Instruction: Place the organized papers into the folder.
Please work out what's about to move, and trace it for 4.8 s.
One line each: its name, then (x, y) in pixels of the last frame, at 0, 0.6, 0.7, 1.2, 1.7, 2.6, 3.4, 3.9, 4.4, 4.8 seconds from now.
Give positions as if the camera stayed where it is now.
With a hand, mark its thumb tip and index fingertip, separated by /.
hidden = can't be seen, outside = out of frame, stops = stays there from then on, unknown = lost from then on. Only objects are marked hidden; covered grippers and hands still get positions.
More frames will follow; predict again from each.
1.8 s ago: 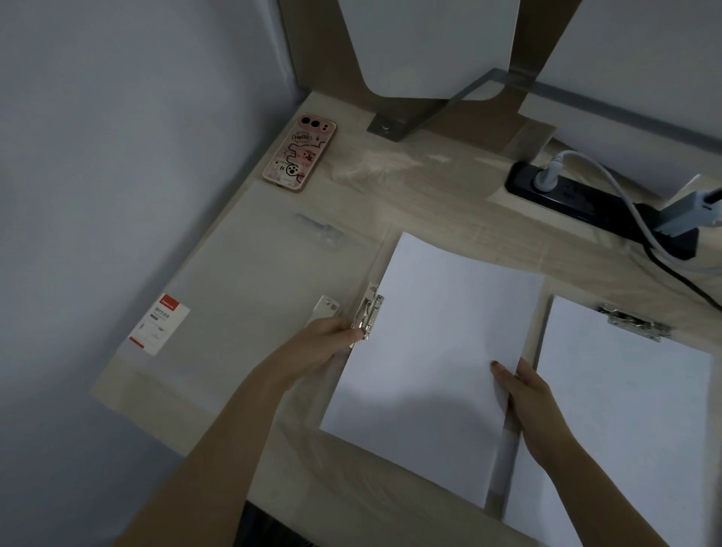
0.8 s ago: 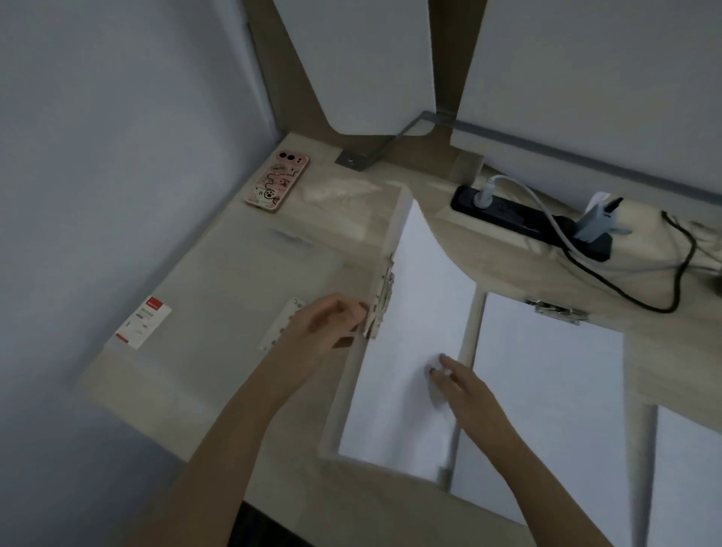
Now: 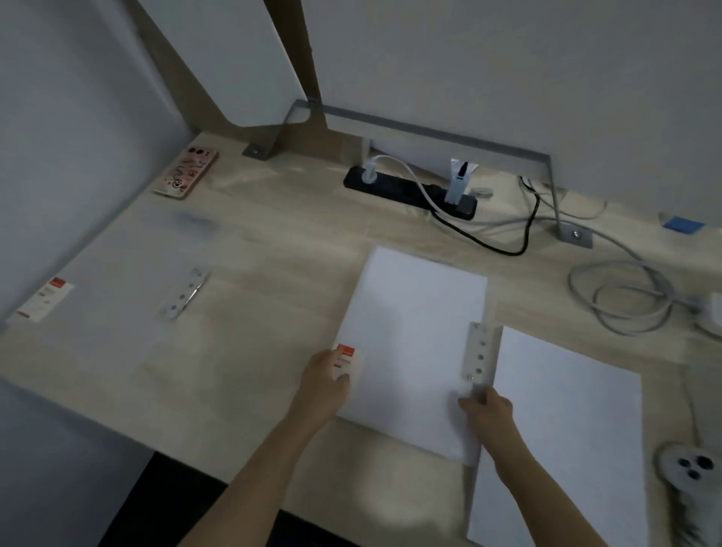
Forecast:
translucent clip folder: (412, 352) (353, 333) (363, 325) stops
translucent clip folder: (118, 288) (118, 288) (118, 288) (142, 296) (166, 303) (386, 353) (313, 322) (292, 325) (303, 321) (305, 322)
stack of white paper: (412, 352) (350, 331) (351, 320) (351, 320) (351, 320) (351, 320) hidden hidden hidden hidden
left hand: (344, 379)/(340, 353) (253, 337)/(257, 318) (213, 319)/(215, 300) (111, 276)/(68, 261) (114, 269)/(97, 291) (339, 326)/(323, 308) (267, 231)/(281, 226) (178, 286)/(193, 286) (187, 295)/(196, 297) (190, 290)/(203, 298)
right hand: (462, 403)/(467, 398) (404, 372)/(420, 351) (394, 346)/(409, 321) (197, 291)/(210, 284) (211, 288)/(203, 283) (440, 363)/(456, 341) (278, 268)/(284, 242) (332, 344)/(371, 300) stops

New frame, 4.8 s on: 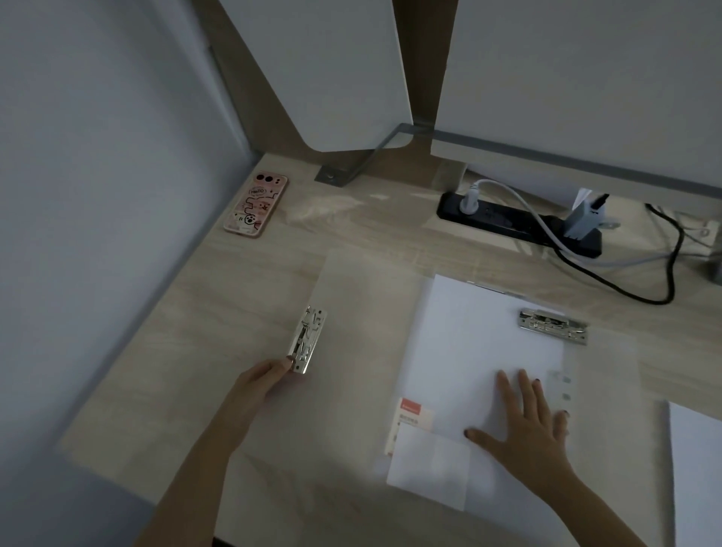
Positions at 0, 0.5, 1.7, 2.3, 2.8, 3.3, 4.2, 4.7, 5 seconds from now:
left hand: (291, 360)/(302, 365) (281, 364)/(298, 362) (289, 292)/(315, 299) (475, 376)/(465, 330) (474, 383)/(460, 334) (475, 382)/(463, 327) (470, 381)/(459, 327) (586, 412)/(577, 375) outside/(717, 478)
right hand: (464, 421)/(507, 366) (464, 420)/(506, 366) (467, 421)/(511, 365) (506, 374)/(525, 338) (533, 337)/(532, 297) (591, 333)/(604, 310) (590, 378)/(601, 331) (710, 473)/(717, 429) outside

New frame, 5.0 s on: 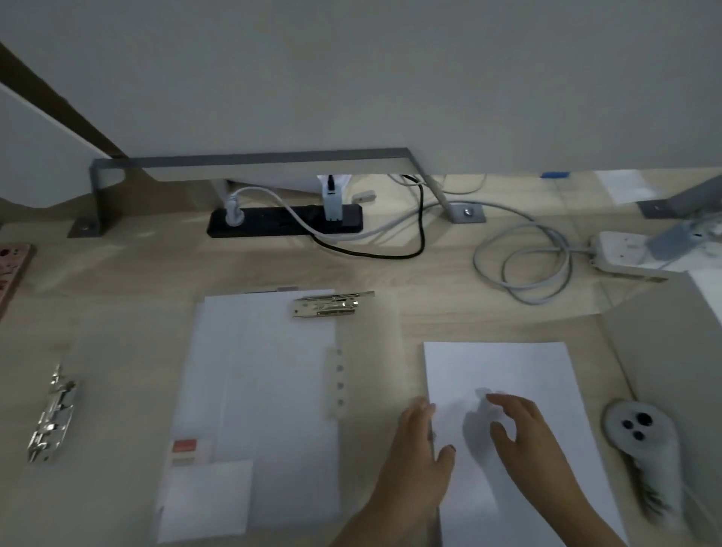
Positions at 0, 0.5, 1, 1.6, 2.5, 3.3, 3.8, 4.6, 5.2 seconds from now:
stack of white paper: (513, 440) (519, 449) (534, 465) (547, 479) (553, 477) (557, 479) (547, 480) (372, 448) (337, 415)
stack of white paper: hidden hidden hidden hidden (508, 524) (512, 527) (433, 394) stops
left hand: (451, 438)/(446, 399) (462, 416)/(450, 412) (464, 434)/(467, 409) (490, 445)/(481, 410) (473, 442)/(482, 452) (458, 448)/(464, 478) (495, 446)/(471, 424) (275, 421)/(289, 430) (250, 385)/(253, 387)
right hand: (493, 421)/(483, 393) (476, 436)/(471, 402) (468, 434)/(473, 411) (493, 436)/(478, 417) (496, 444)/(485, 430) (520, 446)/(511, 471) (518, 451)/(494, 451) (441, 421)/(431, 427) (393, 390)/(382, 388)

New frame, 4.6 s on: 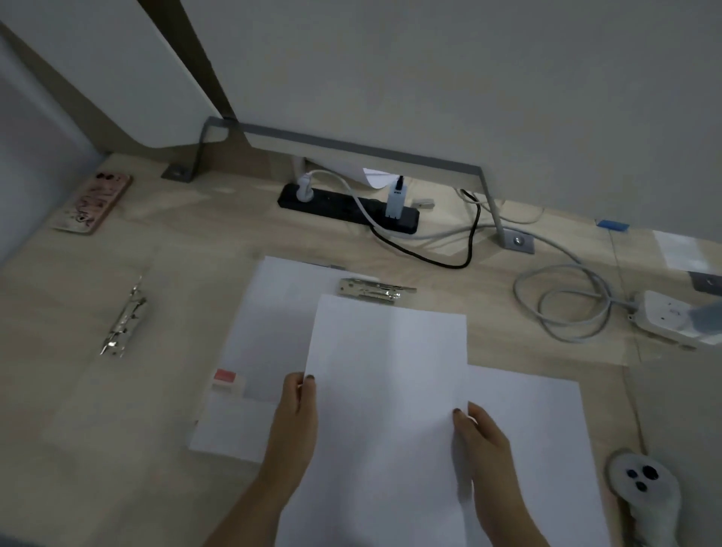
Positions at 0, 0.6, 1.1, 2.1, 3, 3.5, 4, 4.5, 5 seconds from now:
stack of white paper: (384, 423) (347, 383) (345, 379) (341, 379) (342, 383) (340, 380) (341, 376) (344, 379) (340, 385)
left hand: (310, 373)/(320, 383) (288, 341)/(290, 343) (281, 337)/(282, 341) (280, 338)/(278, 345) (330, 370)/(315, 331) (332, 368)/(317, 330) (332, 366)/(317, 328) (332, 367)/(318, 334) (330, 370)/(315, 342)
right hand: (453, 415)/(444, 417) (413, 379)/(403, 375) (409, 378)/(401, 375) (406, 376)/(395, 381) (410, 368)/(413, 366) (396, 297)/(394, 279) (355, 298)/(354, 260) (348, 309)/(345, 262) (479, 400)/(479, 379)

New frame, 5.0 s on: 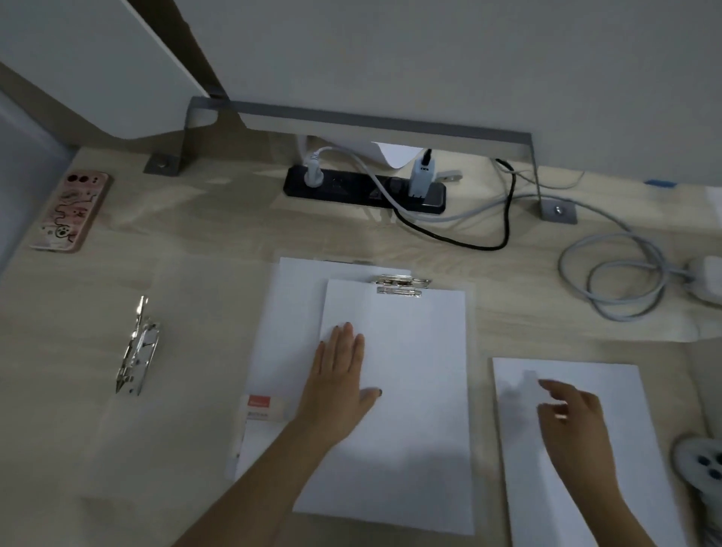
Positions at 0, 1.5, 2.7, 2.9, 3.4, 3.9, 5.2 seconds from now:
translucent clip folder: (276, 383) (276, 383) (276, 383) (276, 383) (276, 383) (303, 377) (288, 381)
stack of white paper: (587, 451) (625, 530) (488, 443) (310, 414) (184, 385) (198, 362) (204, 373)
left hand: (376, 383)/(352, 349) (545, 471)/(506, 426) (400, 370)/(402, 367) (261, 366)/(266, 366) (85, 340)/(99, 331) (135, 322)/(150, 307) (93, 357)/(131, 362)
right hand: (544, 403)/(540, 378) (661, 493)/(671, 491) (584, 392)/(559, 381) (414, 372)/(403, 350) (284, 363)/(279, 365) (287, 353)/(280, 355) (291, 356)/(296, 351)

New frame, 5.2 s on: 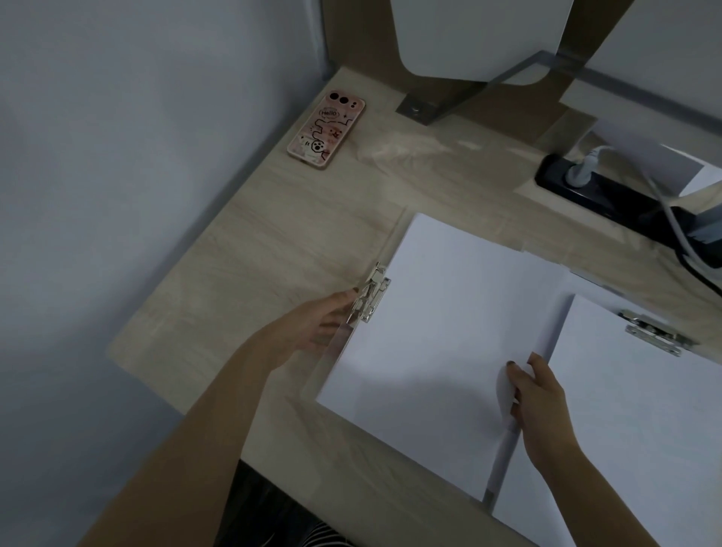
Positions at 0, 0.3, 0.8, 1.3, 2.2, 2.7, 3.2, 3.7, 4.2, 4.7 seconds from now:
translucent clip folder: (570, 284) (570, 284) (570, 284) (570, 284) (570, 284) (570, 284) (606, 450) (471, 341) (397, 238) (393, 218)
translucent clip folder: (525, 389) (524, 389) (525, 388) (526, 389) (636, 452) (571, 410) (548, 404) (455, 329) (396, 243) (391, 225)
stack of white paper: (442, 344) (442, 344) (443, 348) (446, 350) (685, 510) (601, 436) (576, 427) (462, 335) (396, 239) (392, 220)
left hand: (360, 289)/(363, 301) (358, 295)/(364, 304) (355, 322)/(366, 320) (356, 323)/(363, 318) (635, 478)/(618, 427) (545, 463)/(500, 397) (507, 423)/(466, 367) (396, 317)/(367, 280) (341, 227)/(319, 200) (339, 211)/(317, 184)
right hand: (512, 360)/(511, 355) (514, 361)/(516, 351) (513, 362)/(517, 356) (485, 374)/(529, 341) outside (656, 533)/(628, 477) (645, 522)/(619, 478) (514, 422)/(494, 384) (430, 304)/(428, 289) (420, 280)/(434, 266)

